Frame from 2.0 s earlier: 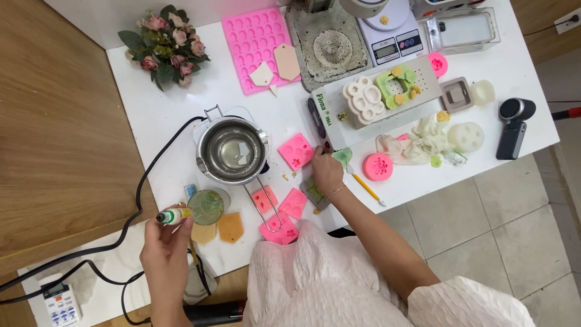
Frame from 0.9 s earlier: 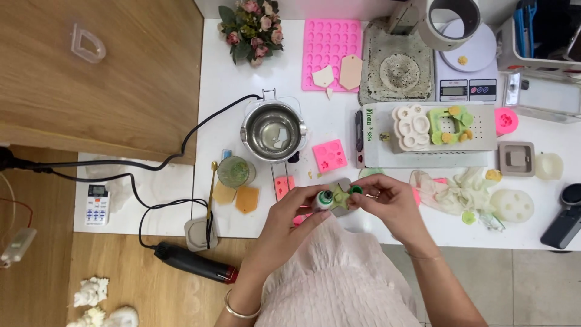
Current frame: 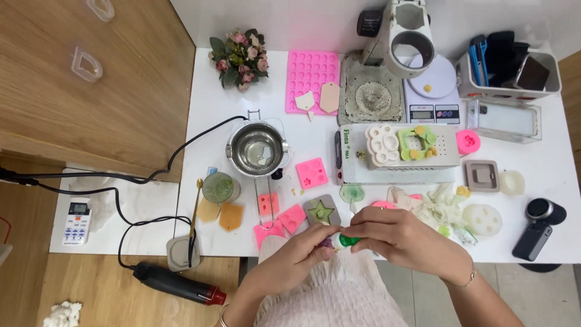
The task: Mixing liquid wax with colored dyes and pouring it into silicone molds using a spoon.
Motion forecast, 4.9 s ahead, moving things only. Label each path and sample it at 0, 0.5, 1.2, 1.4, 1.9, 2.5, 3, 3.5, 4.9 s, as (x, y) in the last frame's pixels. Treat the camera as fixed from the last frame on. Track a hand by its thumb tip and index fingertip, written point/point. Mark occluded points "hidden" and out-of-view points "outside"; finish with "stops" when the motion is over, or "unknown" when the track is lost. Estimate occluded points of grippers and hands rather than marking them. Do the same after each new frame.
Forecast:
green dye bottle: (330, 242) (330, 224) (329, 265) (322, 291) (250, 300) (176, 210) (182, 191) (194, 184) outside
green bottle cap: (348, 239) (348, 221) (342, 257) (335, 274) (254, 291) (176, 205) (181, 187) (195, 180) outside
blue dye bottle: (212, 171) (212, 171) (212, 171) (212, 171) (212, 171) (212, 171) (212, 171) (212, 171) (286, 307)
left hand: (332, 250)/(341, 229) (331, 234)/(337, 215) (330, 277)/(329, 250) (323, 305)/(318, 281) (263, 303)/(247, 289) (184, 209)/(173, 205) (190, 190)/(176, 183) (196, 183)/(197, 173) outside
right hand: (355, 250)/(346, 235) (358, 230)/(354, 216) (341, 248)/(348, 251) (332, 261)/(345, 268) (317, 225)/(296, 245) (348, 226)/(341, 231) (353, 254)/(351, 243) (348, 259)/(347, 250) outside

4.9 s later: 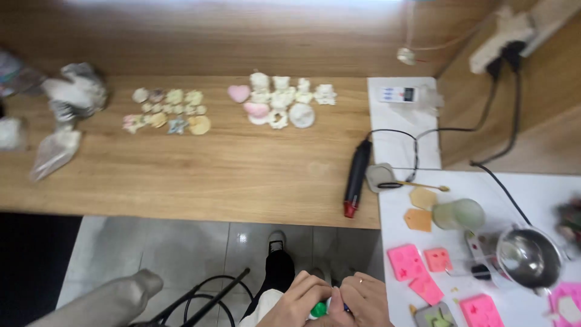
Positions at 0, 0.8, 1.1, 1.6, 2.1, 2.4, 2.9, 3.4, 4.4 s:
green dye bottle: (313, 314) (127, 232) (94, 201) outside outside outside outside outside outside
green bottle cap: (320, 309) (130, 221) (95, 193) outside outside outside outside outside outside
blue dye bottle: (345, 308) (198, 219) (163, 196) (111, 173) (113, 113) (53, 63) outside outside outside
left hand: (335, 314)/(331, 297) (135, 223)/(138, 211) (100, 190)/(100, 187) (19, 150)/(13, 148) outside outside outside outside outside
right hand: (335, 286)/(349, 302) (109, 230)/(117, 215) (58, 196)/(68, 178) (5, 159)/(0, 147) outside outside outside outside outside

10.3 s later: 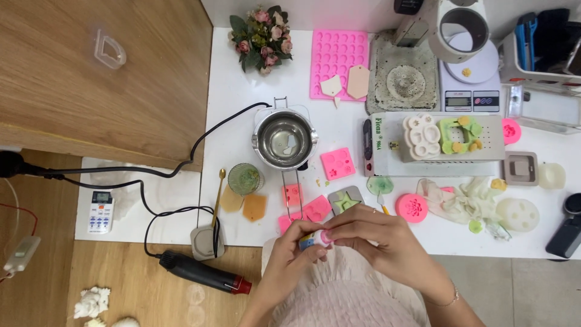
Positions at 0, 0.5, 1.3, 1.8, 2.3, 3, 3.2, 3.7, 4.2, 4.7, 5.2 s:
pink dye bottle: (313, 241) (276, 193) (244, 143) (254, 134) (174, 215) (148, 292) (162, 267) (203, 200) (213, 164) (195, 207) (208, 189)
pink bottle cap: (327, 237) (354, 160) (338, 138) (341, 134) stops
long gold spoon: (219, 194) (219, 194) (219, 194) (219, 194) (219, 194) (224, 188) (229, 191) (322, 198) (396, 288) (316, 148) (297, 136)
left hand: (324, 248)/(323, 232) (279, 194)/(283, 186) (241, 153)/(243, 136) (259, 141)/(253, 127) (179, 218)/(172, 209) (157, 295)/(150, 284) (173, 268)/(161, 255) (213, 207)/(200, 192) (218, 168)/(204, 158) (208, 206)/(196, 201) (217, 188)/(205, 184)
right hand: (339, 245)/(330, 235) (356, 168)/(361, 151) (337, 140)/(337, 134) (354, 196)/(358, 200) (331, 248)/(332, 242) (228, 211)/(227, 207) (224, 216)/(224, 213) (342, 196)/(325, 195) outside/(462, 321) (344, 155)/(333, 147) (304, 132)/(301, 128)

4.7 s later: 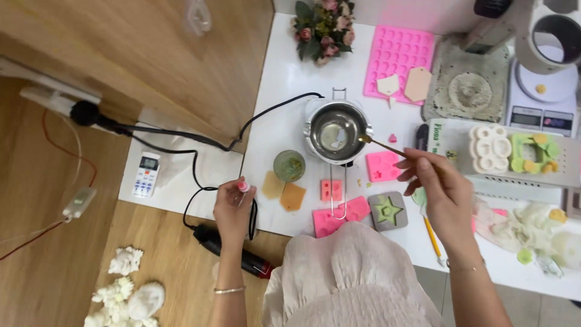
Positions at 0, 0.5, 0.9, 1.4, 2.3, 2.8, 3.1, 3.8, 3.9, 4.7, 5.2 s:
pink dye bottle: (242, 188) (251, 172) (257, 173) stops
long gold spoon: (390, 149) (358, 134) (354, 136) (350, 137) (356, 136) (353, 136) (363, 138) (355, 151) (351, 153) (364, 158) (362, 182)
steel melting pot: (338, 133) (338, 133) (338, 133) (338, 133) (338, 133) (338, 133) (338, 133) (338, 133) (338, 133) (338, 151) (334, 160)
left hand: (253, 188)/(242, 182) (259, 173)/(249, 167) (259, 182)/(244, 163) (270, 193)/(260, 180) (285, 212)/(284, 203) (303, 221)/(299, 227) (306, 218)/(308, 198) (324, 190)/(327, 192) (331, 176)/(343, 185) (331, 205)/(330, 219) (325, 216)/(321, 225)
right hand: (419, 162)/(406, 151) (369, 131)/(364, 127) (366, 140)/(363, 136) (362, 136)/(358, 136) (369, 138)/(365, 137) (367, 137)/(362, 135) (374, 145)/(368, 138) (366, 158)/(363, 153) (366, 160)/(364, 154) (384, 158)/(381, 155) (385, 183)/(373, 180)

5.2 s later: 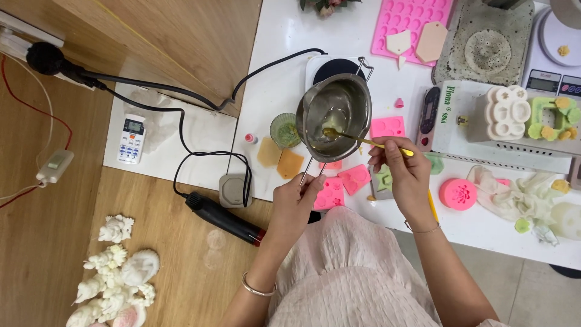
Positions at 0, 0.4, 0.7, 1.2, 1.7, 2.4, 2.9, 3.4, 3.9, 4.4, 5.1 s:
long gold spoon: (366, 142) (370, 139) (369, 144) (390, 131) (388, 108) (391, 108) (392, 106) (393, 100) (401, 89) (400, 88) (412, 80)
steel melting pot: (334, 118) (335, 120) (330, 121) (338, 99) (337, 84) stops
small coral square mold: (330, 164) (330, 164) (330, 164) (330, 164) (330, 164) (330, 164) (317, 165) (285, 136) (340, 77) (348, 69) (335, 66)
left hand: (323, 180)/(319, 189) (321, 181)/(315, 189) (319, 180)/(316, 190) (325, 153)/(317, 163) (340, 142)/(330, 146) (328, 169)/(321, 141) (321, 175)/(312, 156) (302, 149)/(283, 120) (347, 102)/(332, 64) (358, 95)/(340, 59) (349, 91)/(329, 57)
right hand: (389, 143)/(375, 141) (398, 139)/(382, 138) (400, 142)/(384, 142) (421, 129)/(404, 130) (418, 104)/(402, 106) (423, 104)/(406, 106) (424, 102)/(405, 104) (426, 96)/(408, 98) (439, 83)/(418, 86) (429, 84)/(411, 85) (453, 81)/(433, 79)

